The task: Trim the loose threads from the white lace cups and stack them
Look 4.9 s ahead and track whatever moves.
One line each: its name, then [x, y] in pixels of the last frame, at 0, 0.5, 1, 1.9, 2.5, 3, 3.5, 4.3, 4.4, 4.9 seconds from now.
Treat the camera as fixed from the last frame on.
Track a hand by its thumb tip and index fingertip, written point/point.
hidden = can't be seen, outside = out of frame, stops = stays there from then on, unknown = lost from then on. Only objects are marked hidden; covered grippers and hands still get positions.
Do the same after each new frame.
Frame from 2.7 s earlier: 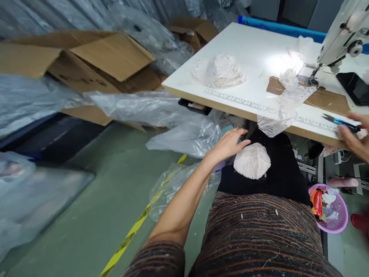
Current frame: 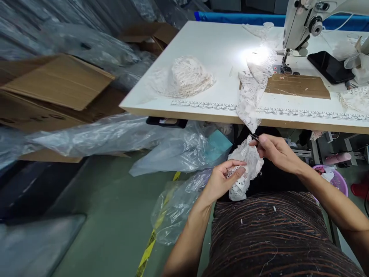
blue thread snips: [257, 138] [249, 165] [250, 163] [265, 140] [267, 155] [259, 155] [257, 154] [263, 157] [264, 156] [276, 145]
white lace cup: [243, 169] [242, 169] [242, 166] [244, 161] [244, 162] [248, 166] [246, 166] [245, 167] [245, 164] [243, 164]
left hand: [248, 169]/[247, 168] [246, 170]/[246, 171] [247, 168]/[247, 171] [247, 149]/[245, 148] [248, 153]/[246, 144] [255, 157]/[253, 159] [253, 155]/[250, 159] [251, 160]/[250, 153] [248, 167]/[246, 150] [229, 168]/[228, 154]
right hand: [254, 138]/[249, 152] [245, 161]/[250, 175] [247, 163]/[253, 173] [251, 140]/[253, 141] [253, 155]/[253, 159] [259, 155]/[256, 164] [257, 149]/[255, 162] [251, 162]/[255, 164] [252, 159]/[255, 163] [265, 148]/[267, 152]

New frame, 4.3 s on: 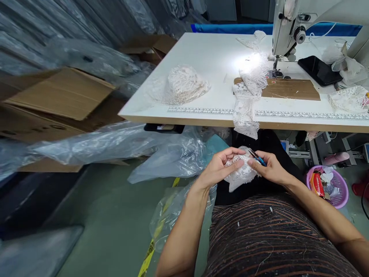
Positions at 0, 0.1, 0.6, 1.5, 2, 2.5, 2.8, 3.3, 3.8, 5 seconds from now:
blue thread snips: [258, 158] [259, 158] [270, 147] [261, 168] [257, 172] [259, 167] [260, 169] [260, 165] [261, 159] [263, 146]
left hand: [245, 162]/[245, 155] [242, 169]/[242, 152] [225, 171]/[225, 157] [250, 173]/[251, 171] [248, 172]/[246, 174] [243, 172]/[242, 170] [244, 176]/[246, 174] [242, 169]/[238, 167] [242, 171]/[238, 158] [229, 156]/[231, 155]
right hand: [245, 163]/[250, 165] [246, 161]/[250, 164] [258, 150]/[262, 153] [246, 178]/[246, 172] [251, 177]/[248, 177] [248, 171]/[249, 173] [249, 173]/[249, 174] [247, 167]/[250, 171] [246, 163]/[253, 164] [252, 149]/[256, 149]

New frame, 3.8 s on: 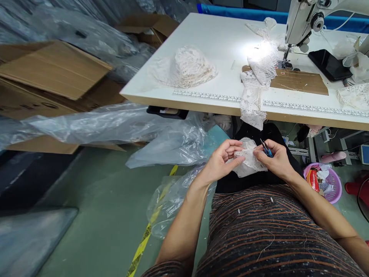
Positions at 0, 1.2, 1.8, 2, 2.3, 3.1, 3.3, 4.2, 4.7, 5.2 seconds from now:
blue thread snips: [266, 149] [266, 139] [267, 140] [266, 142] [273, 143] [269, 146] [269, 145] hidden hidden hidden
white lace cup: [248, 158] [246, 155] [245, 156] [245, 156] [250, 157] [183, 89] [176, 37] [195, 54] stops
white lace cup: [253, 110] [253, 110] [253, 110] [253, 110] [253, 110] [253, 110] [253, 110] [252, 112] [249, 162] [251, 163]
chain of white lace pieces: [261, 68] [261, 68] [261, 68] [261, 68] [261, 68] [261, 68] [261, 68] [261, 72] [265, 82] [263, 82]
left hand: [247, 159]/[242, 147] [232, 146]/[234, 145] [247, 139]/[247, 130] [230, 142]/[229, 133] [249, 147]/[246, 133] [178, 73]/[168, 71] [171, 28]/[159, 23] [262, 122]/[260, 127] [251, 167]/[256, 178] [258, 165]/[268, 175]
right hand: [251, 152]/[257, 153] [255, 140]/[258, 142] [256, 141]/[259, 143] [256, 142]/[258, 144] [265, 139]/[267, 146] [263, 140]/[266, 151] [263, 140]/[265, 151] unknown

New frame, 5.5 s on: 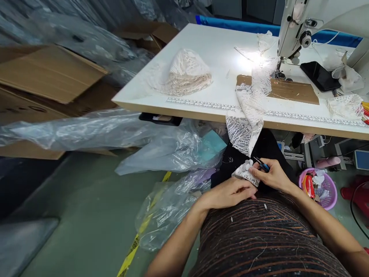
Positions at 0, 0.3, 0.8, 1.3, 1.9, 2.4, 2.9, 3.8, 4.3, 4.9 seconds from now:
blue thread snips: [262, 165] [264, 171] [253, 161] [258, 155] [264, 148] [266, 171] [257, 158] [250, 156] [269, 154] [271, 147]
white lace cup: [247, 173] [246, 172] [243, 174] [237, 173] [238, 149] [234, 166] [238, 169] [237, 173] [238, 175] [239, 177]
white lace cup: [242, 136] [242, 136] [242, 136] [242, 136] [244, 126] [249, 167] [252, 167] [247, 168] [256, 166] [261, 154]
chain of white lace pieces: [255, 92] [255, 92] [255, 92] [255, 92] [255, 89] [259, 104] [258, 105] [262, 91] stops
left hand: [256, 186]/[252, 198] [253, 173]/[253, 159] [248, 165]/[249, 166] [245, 163]/[245, 166] [250, 149]/[248, 147] [244, 154]/[247, 148] [251, 160]/[248, 163] [249, 159]/[247, 161] unknown
right hand: [247, 168]/[253, 174] [249, 175]/[253, 177] [253, 158]/[257, 171] [247, 158]/[251, 171] [252, 147]/[257, 148] [253, 167]/[250, 169] [256, 157]/[252, 166] [248, 154]/[251, 163] [257, 155]/[261, 160] [260, 146]/[261, 149]

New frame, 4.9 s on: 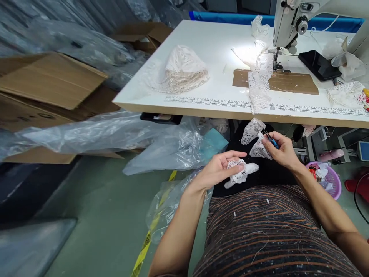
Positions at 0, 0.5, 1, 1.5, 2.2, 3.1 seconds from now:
blue thread snips: [271, 140] [260, 159] [261, 163] [262, 162] [264, 159] [261, 154]
white lace cup: [240, 171] [248, 174] [245, 173] [242, 170] [240, 167] [239, 173]
left hand: [246, 168]/[247, 155] [248, 169]/[245, 169] [247, 166]/[243, 168] [243, 162]/[238, 164] [243, 165]/[238, 159] [240, 162]/[237, 162]
right hand: [259, 139]/[261, 143] [247, 165]/[248, 165] [248, 165]/[249, 161] [246, 163]/[251, 167] [247, 160]/[254, 165] [244, 157]/[252, 160]

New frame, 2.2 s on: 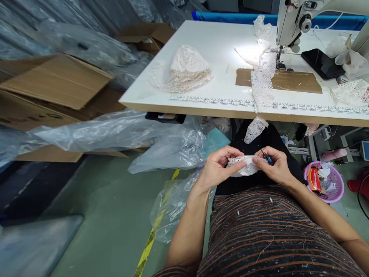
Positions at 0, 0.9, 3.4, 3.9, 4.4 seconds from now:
blue thread snips: [268, 158] [265, 152] [303, 90] stops
white lace cup: [350, 94] [350, 94] [352, 77] [315, 94] [322, 95]
right hand: [251, 159]/[257, 163] [247, 155]/[255, 159] outside [342, 89]/[343, 84] [340, 105]/[333, 92]

